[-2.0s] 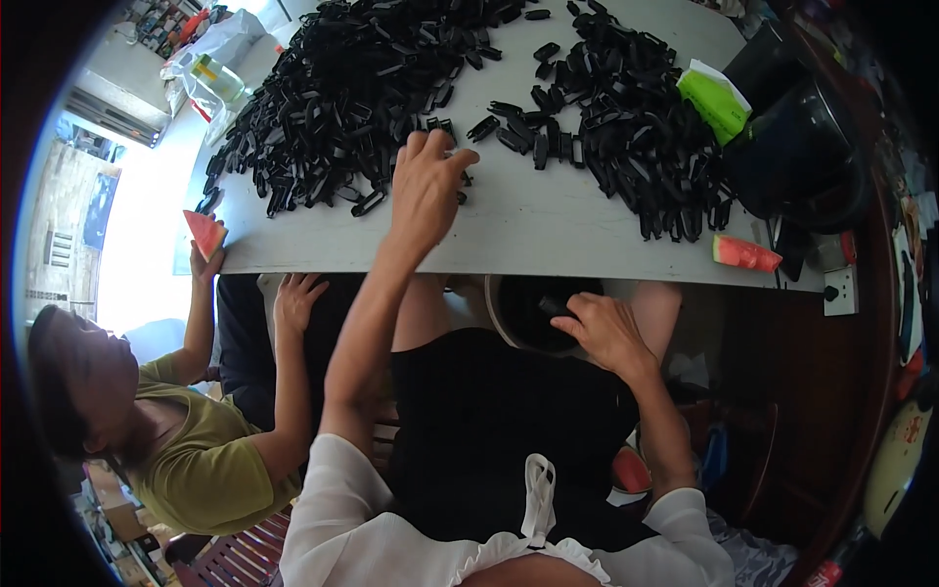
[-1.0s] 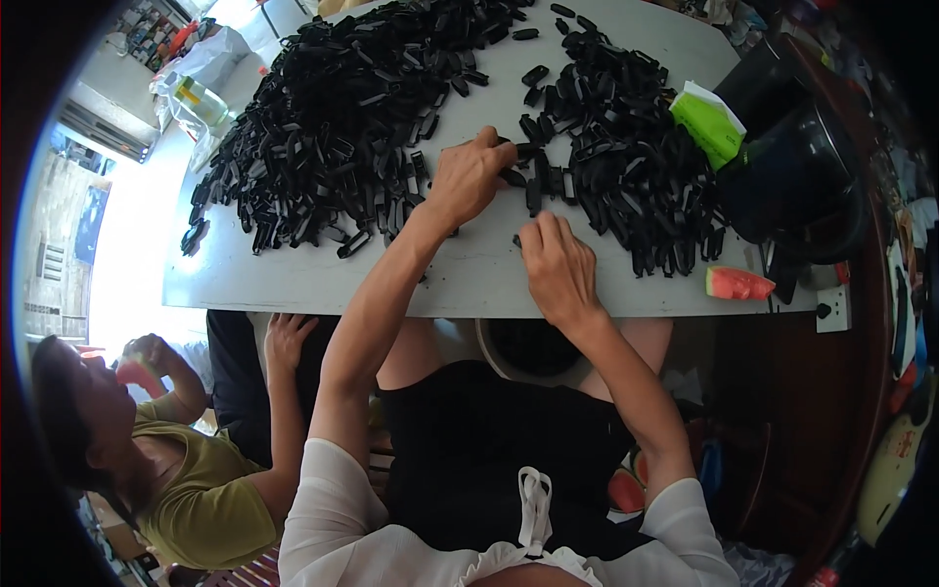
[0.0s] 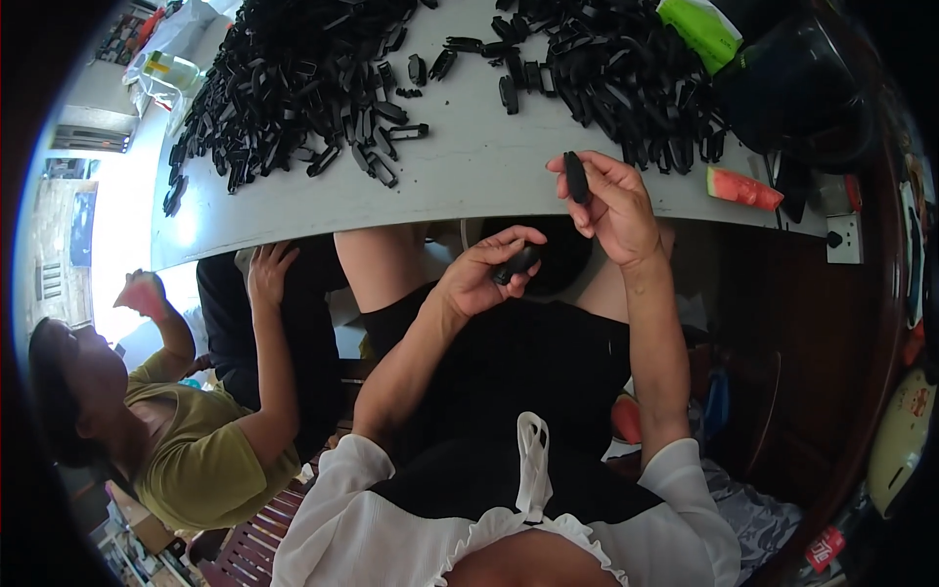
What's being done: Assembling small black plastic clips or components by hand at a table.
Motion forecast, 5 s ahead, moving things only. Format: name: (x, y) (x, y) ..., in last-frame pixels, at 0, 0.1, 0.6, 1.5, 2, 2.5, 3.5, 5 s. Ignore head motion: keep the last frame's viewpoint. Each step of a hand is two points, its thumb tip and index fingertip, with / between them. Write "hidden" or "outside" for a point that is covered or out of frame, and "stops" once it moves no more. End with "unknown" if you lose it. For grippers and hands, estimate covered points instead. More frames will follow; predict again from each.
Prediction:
watermelon slice: (742, 188) (742, 188) (742, 188) (732, 188) (732, 187) (757, 219) (778, 481) (715, 202)
black plastic clip piece: (575, 178) (579, 176) (575, 185) (778, 224) (780, 212) (802, 249) hidden (779, 223)
left hand: (518, 241)/(538, 237) (512, 233)/(536, 234) (525, 259)/(528, 233) (681, 197)/(694, 162) (691, 204)/(702, 172) (707, 229)/(717, 180) outside (668, 220)/(672, 166)
right hand: (587, 160)/(557, 162) (589, 159)/(559, 162) (585, 170)/(557, 167) (771, 207)/(769, 197) (772, 198)/(767, 195) (793, 233)/(792, 219) (786, 458)/(794, 434) (768, 212)/(762, 199)

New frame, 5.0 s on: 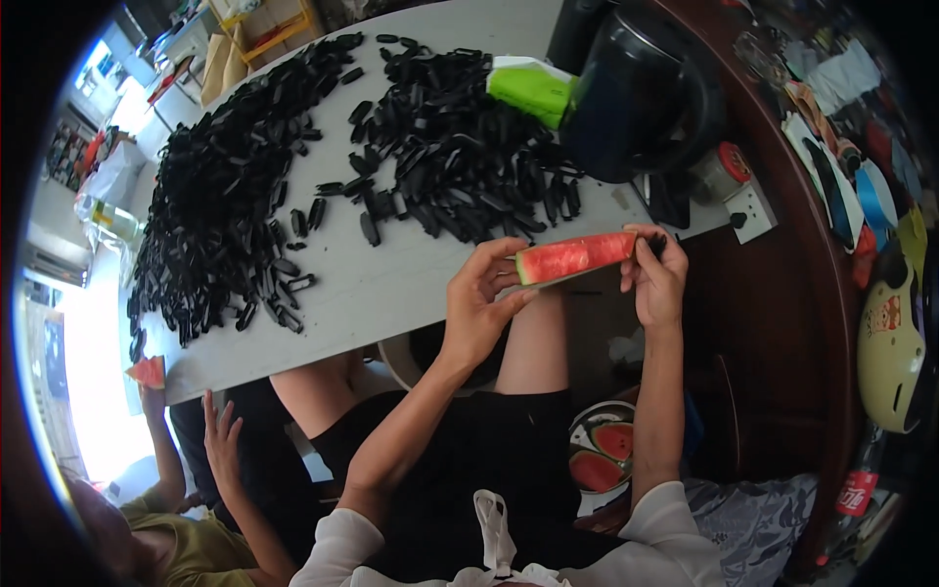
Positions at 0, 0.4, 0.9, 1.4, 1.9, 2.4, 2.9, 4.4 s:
watermelon slice: (575, 257) (602, 231) stops
black plastic clip piece: (656, 244) (666, 230) (609, 292) (391, 358) (348, 364) (335, 365) (340, 369) (351, 375)
black plastic clip piece: (370, 229) (370, 229) (370, 229) (370, 229) (384, 235) (369, 268) (369, 268) (464, 334)
black plastic clip piece: hidden hidden hidden hidden (385, 197) (382, 195) (364, 240) hidden
left hand: (532, 294)/(519, 243) (566, 270)/(568, 226) (539, 314)/(547, 293) (378, 359)/(381, 356) (336, 359)/(356, 341) (343, 360)/(358, 358) (340, 365)/(361, 361) (335, 356)/(356, 370)
right hand: (640, 239)/(631, 229) (652, 220)/(645, 210) (591, 294)/(595, 249) (410, 303)/(378, 271) (395, 240)/(403, 228) (388, 210)/(397, 192) (377, 242)/(374, 236) (442, 356)/(450, 348)

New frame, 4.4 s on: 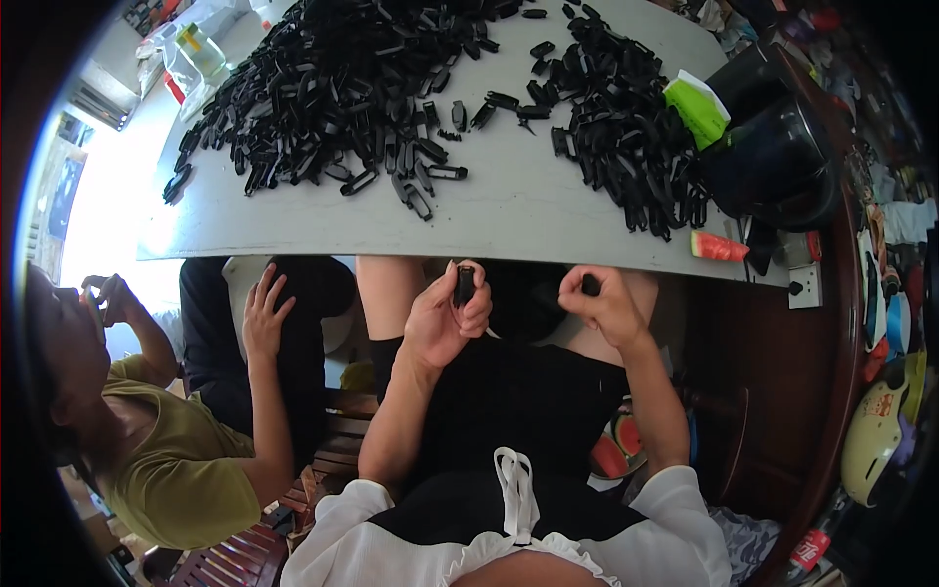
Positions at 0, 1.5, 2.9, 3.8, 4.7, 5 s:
black plastic clip piece: (464, 285) (464, 296) (492, 298) (460, 270) (468, 193) (485, 238)
black plastic clip piece: (502, 100) (498, 101) (519, 303) (492, 277) (496, 196) (522, 251)
black plastic clip frame: hidden hidden (574, 145) (571, 157) (529, 254) (565, 260)
left hand: (452, 260)/(475, 282) (453, 273)/(478, 294) (510, 296)/(518, 298) (480, 262)/(497, 265) (468, 177)/(502, 181) (504, 227)/(520, 239)
right hand: (558, 297)/(565, 293) (507, 107)/(514, 94) (548, 206)/(554, 211) (574, 152)/(569, 147) (535, 275)/(537, 249) (560, 277)/(552, 259)

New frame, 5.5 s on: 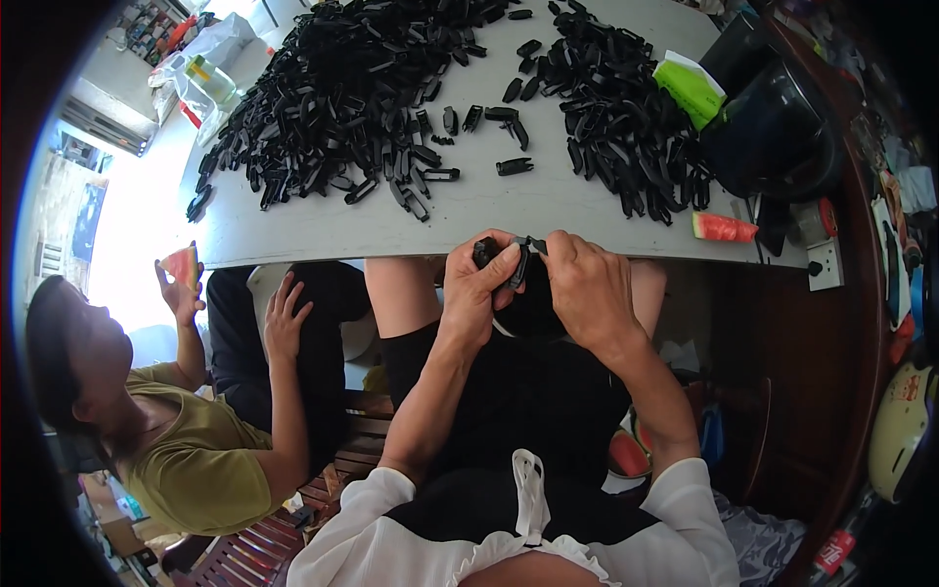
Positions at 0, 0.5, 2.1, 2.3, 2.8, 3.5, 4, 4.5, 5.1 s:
black plastic clip piece: (484, 252) (483, 262) (505, 274) (502, 273) (493, 275) (503, 273) (537, 281) hidden hidden
black plastic clip frame: (538, 247) (537, 276) hidden hidden hidden hidden hidden hidden hidden
black plastic clip piece: (519, 134) (519, 134) (519, 134) (519, 134) (519, 134) (519, 134) (519, 134) (519, 134) (529, 117)
left hand: (516, 243)/(522, 252) (517, 255)/(523, 253) (495, 250)/(520, 252) (493, 247)/(520, 250) (478, 238)/(509, 266) (489, 246)/(506, 267) (520, 270)/(537, 254) (496, 273)/(501, 249) (456, 237)/(493, 237)
right hand: (549, 256)/(559, 258) (536, 293)/(537, 268) (539, 217)/(545, 225) (534, 234)/(542, 241) (519, 256)/(534, 254) (506, 292)/(517, 280) (550, 287)/(532, 279) (572, 176)/(576, 174) (538, 131)/(548, 132)

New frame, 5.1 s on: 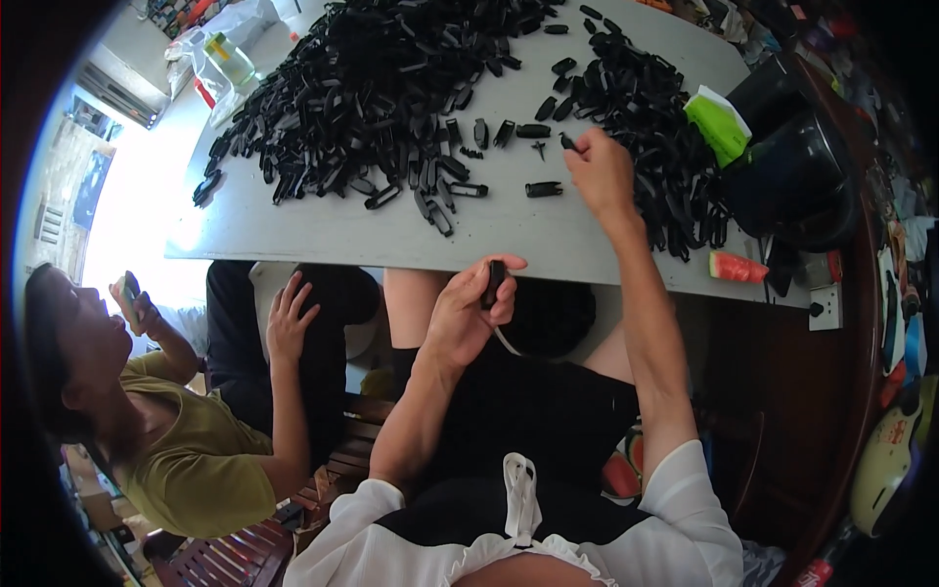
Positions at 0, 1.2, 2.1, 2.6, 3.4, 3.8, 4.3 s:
black plastic clip piece: (544, 188) (544, 188) (569, 260) (572, 281) (591, 294) (595, 326) hidden
black plastic clip piece: (569, 144) (612, 274) (621, 276) (599, 285) (602, 296) (599, 326) hidden
black plastic clip frame: hidden (625, 282) (632, 287) (590, 312) (618, 305) (623, 313) (630, 322)
black plastic clip piece: (533, 131) (533, 131) (533, 131) (533, 131) (533, 131) (543, 131) (549, 181)
left hand: (484, 258)/(520, 261) (563, 254)/(568, 241) (563, 243)/(571, 242) (559, 259)/(575, 274) (576, 279)/(597, 278) (533, 140)/(541, 129) (553, 163)/(565, 152)
right hand: (571, 155)/(580, 157) (591, 274)/(591, 254) (599, 276)/(595, 262) (586, 281)/(591, 272) (594, 294)/(573, 288) (585, 323)/(601, 322) (636, 300)/(606, 318)

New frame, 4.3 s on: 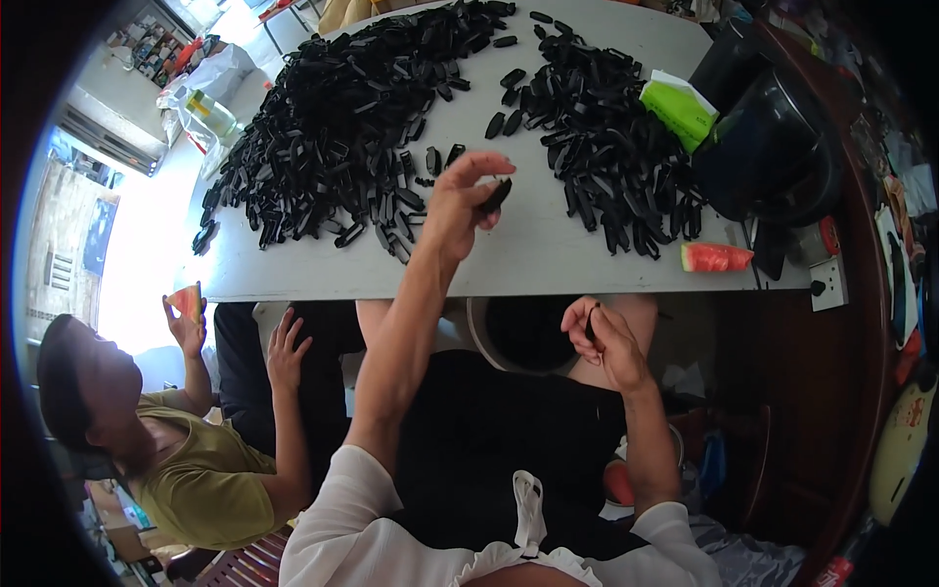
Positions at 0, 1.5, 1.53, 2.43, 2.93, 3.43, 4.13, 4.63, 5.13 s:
black plastic clip frame: (591, 329) (532, 296) (532, 295) hidden hidden hidden hidden hidden hidden
black plastic clip piece: (494, 197) (515, 302) (516, 299) hidden hidden hidden hidden hidden hidden
black plastic clip piece: (455, 154) (455, 154) (455, 154) (455, 207) (456, 242) (484, 263) (481, 258) (484, 271) (493, 288)
black plastic clip frame: hidden hidden hidden hidden hidden hidden (524, 212) (506, 259) (502, 289)
left hand: (495, 179)/(505, 166) (516, 273)/(526, 304) (515, 274)/(526, 304) (457, 157)/(449, 147) (467, 241)/(470, 236) (487, 260)/(497, 263) (470, 237)/(500, 251) (473, 246)/(498, 257) (490, 263)/(499, 284)
right hand: (593, 305)/(569, 327) (538, 308)/(551, 310) (535, 310)/(548, 309) (498, 196)/(499, 190) (525, 332)/(527, 330) (580, 139)/(594, 145) (527, 218)/(539, 218) (505, 266)/(522, 264) (514, 301)/(515, 293)

